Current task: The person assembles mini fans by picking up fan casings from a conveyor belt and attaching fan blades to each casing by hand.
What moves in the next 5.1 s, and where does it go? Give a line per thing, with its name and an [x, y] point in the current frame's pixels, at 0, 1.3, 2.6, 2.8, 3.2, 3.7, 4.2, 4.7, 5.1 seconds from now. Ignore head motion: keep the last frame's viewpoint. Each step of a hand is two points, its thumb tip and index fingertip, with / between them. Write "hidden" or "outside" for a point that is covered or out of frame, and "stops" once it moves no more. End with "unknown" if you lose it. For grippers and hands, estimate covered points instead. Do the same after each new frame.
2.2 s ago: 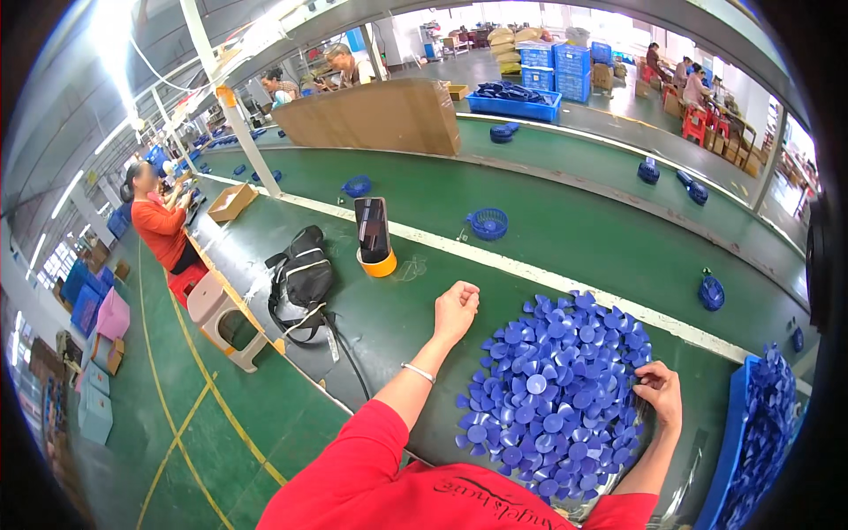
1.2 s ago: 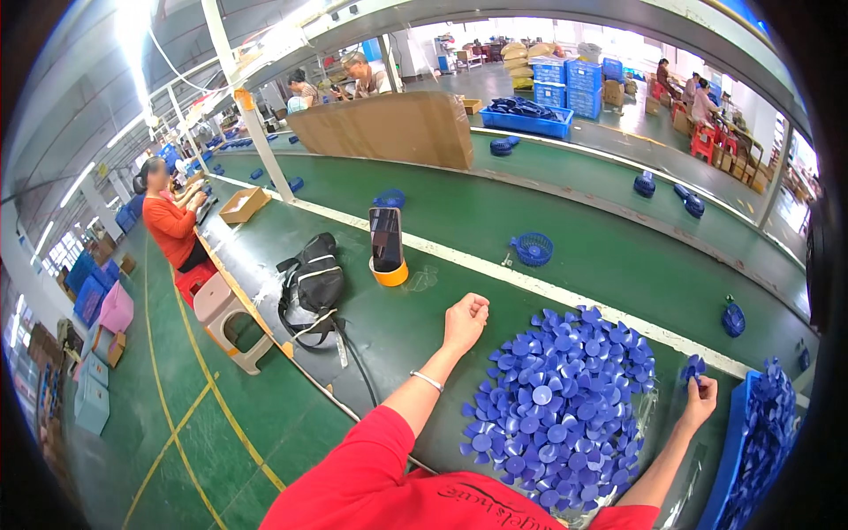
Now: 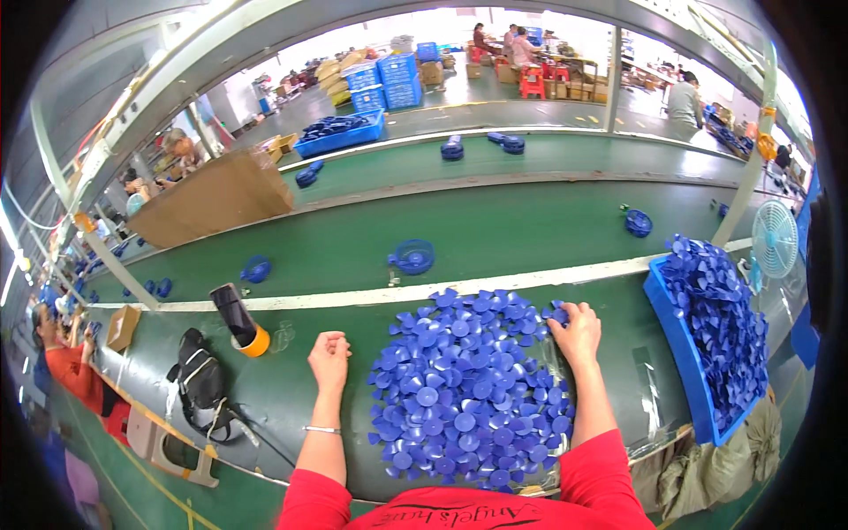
blue round fan casing: [413, 256] [448, 246] [451, 379] [446, 384] [512, 310] [582, 232] stops
blue plastic fan blade: [556, 314] [581, 296] [428, 393] [427, 398] [515, 309] [582, 232] stops
left hand: [342, 339]/[343, 336] [423, 251]/[420, 249] [474, 360]/[458, 337] [475, 365]/[461, 344] [429, 323]/[425, 312] [338, 333]/[339, 330] [338, 331]/[339, 329] [350, 320]/[350, 315] [395, 257]/[390, 269]
right hand: [553, 323]/[564, 307] [545, 315]/[558, 306] [470, 370]/[489, 334] [470, 373]/[494, 351] [494, 333]/[515, 315] [519, 319]/[527, 289] [534, 324]/[539, 319] [529, 338]/[530, 316] [521, 343]/[527, 326]

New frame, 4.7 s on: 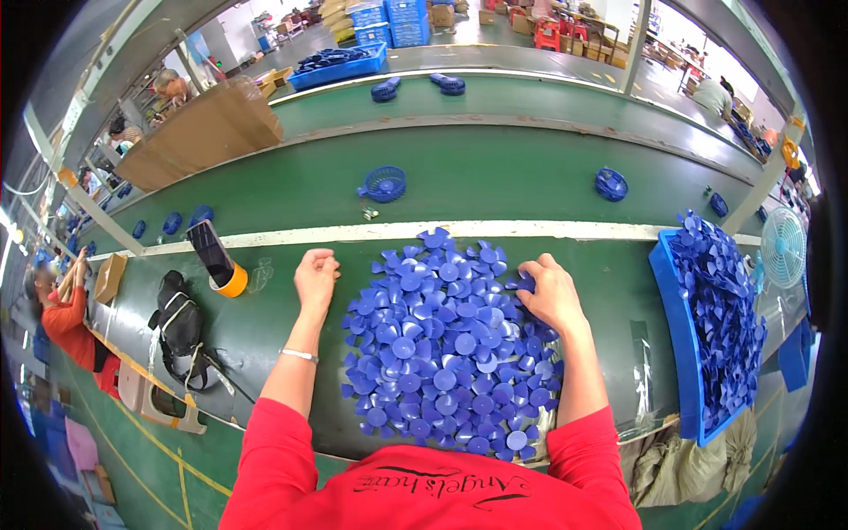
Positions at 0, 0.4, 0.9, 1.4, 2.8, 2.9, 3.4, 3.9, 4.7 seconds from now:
blue round fan casing: [384, 183] [384, 183] [416, 186] [470, 259] [523, 223] [561, 202] [598, 170] stops
blue plastic fan blade: [522, 282] [509, 280] [509, 289] [385, 329] [520, 223] [563, 201] [598, 170] stops
blue plastic fan blade: hidden hidden hidden hidden hidden hidden [533, 298] [561, 255] [555, 257]
left hand: [331, 259]/[332, 254] [383, 193]/[378, 205] [392, 183]/[386, 184] [467, 240]/[470, 238] [417, 258]/[402, 234] [361, 241]/[352, 229] [309, 266]/[310, 263] [317, 264]/[318, 261] [322, 264]/[321, 260]
right hand: [523, 294]/[525, 270] [513, 298]/[521, 281] [526, 298]/[532, 281] [500, 282]/[508, 253] [531, 249]/[541, 230] [563, 243]/[578, 227] [533, 314]/[539, 291] [552, 256]/[557, 248] [559, 266]/[568, 253]

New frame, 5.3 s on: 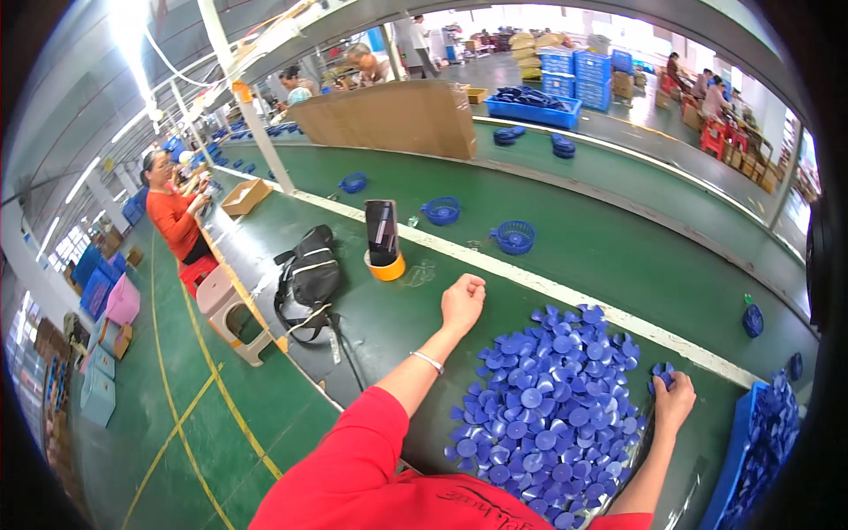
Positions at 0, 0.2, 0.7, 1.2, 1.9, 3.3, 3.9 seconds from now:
blue round fan casing: [514, 237] [514, 237] [586, 260] [671, 350] [655, 358] [691, 332] [773, 351]
blue round fan casing: [443, 209] [443, 209] [443, 209] [443, 209] [443, 209] [443, 209] [577, 254]
blue plastic fan blade: [662, 378] [662, 378] [658, 373] [633, 358] [624, 358] [689, 331] [773, 351]
left hand: [481, 287]/[480, 284] [502, 262]/[494, 263] [551, 250]/[541, 245] [624, 324]/[623, 318] [616, 346]/[611, 332] [581, 283]/[574, 281] [547, 255]/[543, 270]
right hand: [657, 383]/[671, 380] [656, 386]/[670, 383] [651, 382]/[666, 374] [625, 375]/[645, 353] [611, 378]/[630, 359] [674, 367]/[692, 361] [639, 405]/[650, 390]

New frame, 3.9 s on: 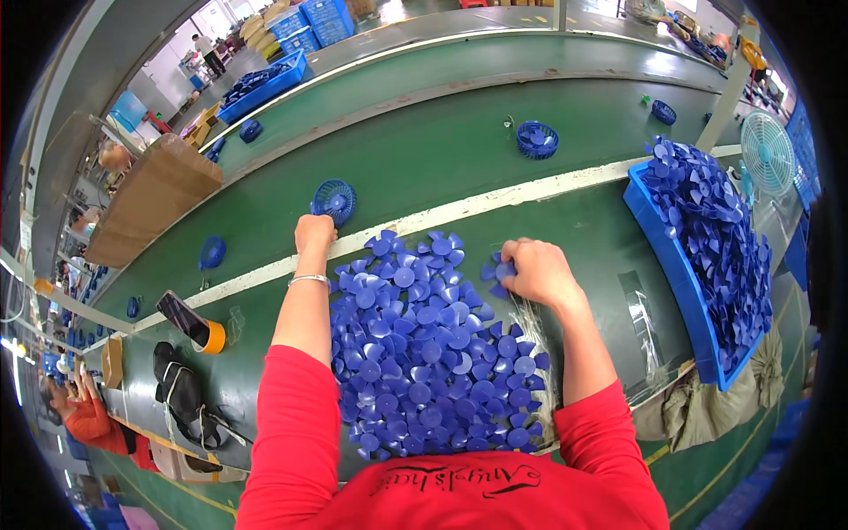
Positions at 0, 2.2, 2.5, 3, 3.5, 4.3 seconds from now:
blue round fan casing: [334, 203] [540, 141] stops
blue plastic fan blade: [500, 274] [540, 141] stops
blue plastic fan blade: hidden hidden hidden [446, 247] [468, 256] [485, 238]
left hand: [324, 217]/[331, 232] [282, 279]/[279, 272] [285, 284]/[284, 278] [286, 286]/[286, 282] [309, 270]/[307, 264] [376, 260]/[378, 242]
right hand: [508, 282]/[508, 260] [476, 243]/[486, 218] [483, 251]/[480, 232] [451, 260]/[447, 228] [466, 263]/[469, 241] [487, 248]/[496, 229]

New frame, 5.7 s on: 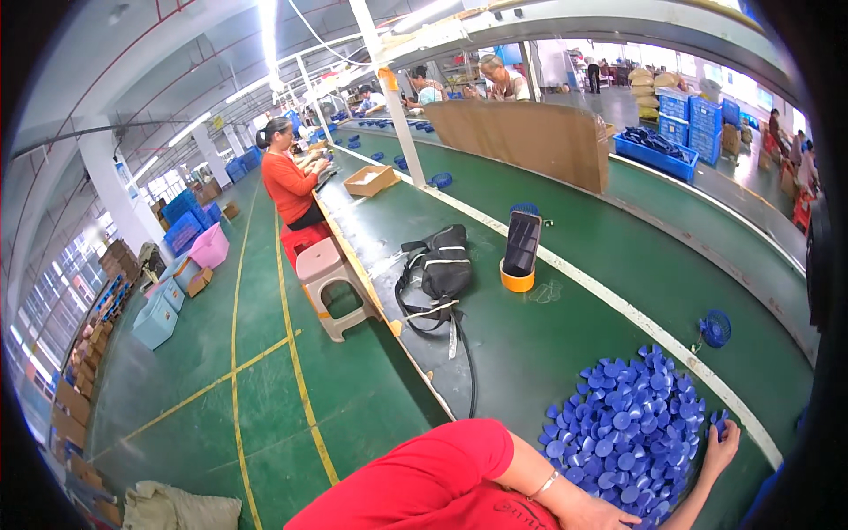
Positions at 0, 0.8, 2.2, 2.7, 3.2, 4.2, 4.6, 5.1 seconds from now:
blue round fan casing: [716, 327] [742, 341] [713, 392] [715, 409] [716, 414] hidden hidden hidden
blue plastic fan blade: [718, 424] [721, 425] [703, 407] [708, 409] [712, 412] hidden hidden hidden
left hand: outside [714, 353]/[712, 346] [700, 378]/[701, 361] [703, 406]/[703, 383] [706, 412]/[708, 388] [572, 332]/[573, 328] [573, 330]/[573, 325] [577, 334]/[579, 331]
right hand: [716, 432]/[726, 424] [713, 432]/[724, 429] [695, 419]/[713, 403] [703, 417]/[737, 398] [695, 420]/[713, 411] [695, 431]/[700, 427] [693, 434]/[697, 434] [698, 453]/[704, 445]

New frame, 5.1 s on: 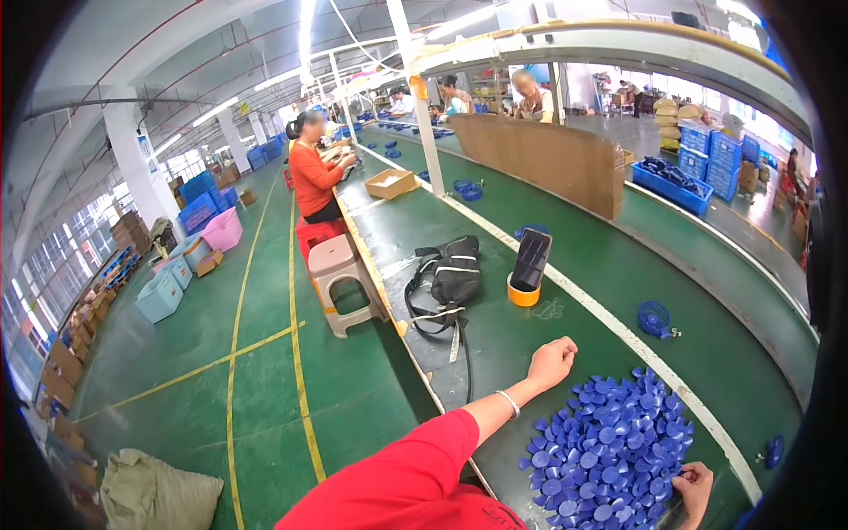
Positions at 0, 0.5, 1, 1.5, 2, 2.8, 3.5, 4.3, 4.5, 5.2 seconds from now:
blue round fan casing: [653, 317] [653, 317] [653, 317] [653, 317] [653, 317] [744, 372] [736, 448] [748, 435] hidden hidden
blue round fan casing: [530, 232] [530, 232] [530, 232] [530, 232] [530, 232] [530, 232] [530, 232] [530, 232] [530, 232] [677, 316]
blue plastic fan blade: [680, 477] [692, 467] [700, 450] [696, 452] [692, 454] [734, 439] [723, 449] [747, 435] hidden hidden
left hand: [570, 353]/[572, 350] [570, 361]/[571, 358] [569, 363]/[566, 364] [574, 356]/[572, 357] [592, 341]/[589, 342] [707, 358]/[704, 353] [694, 422]/[695, 412] [699, 412]/[701, 387] [659, 327]/[656, 307] [632, 305]/[637, 303]
right hand: [678, 480]/[684, 472] [703, 466]/[706, 461] [691, 457]/[698, 458] unknown

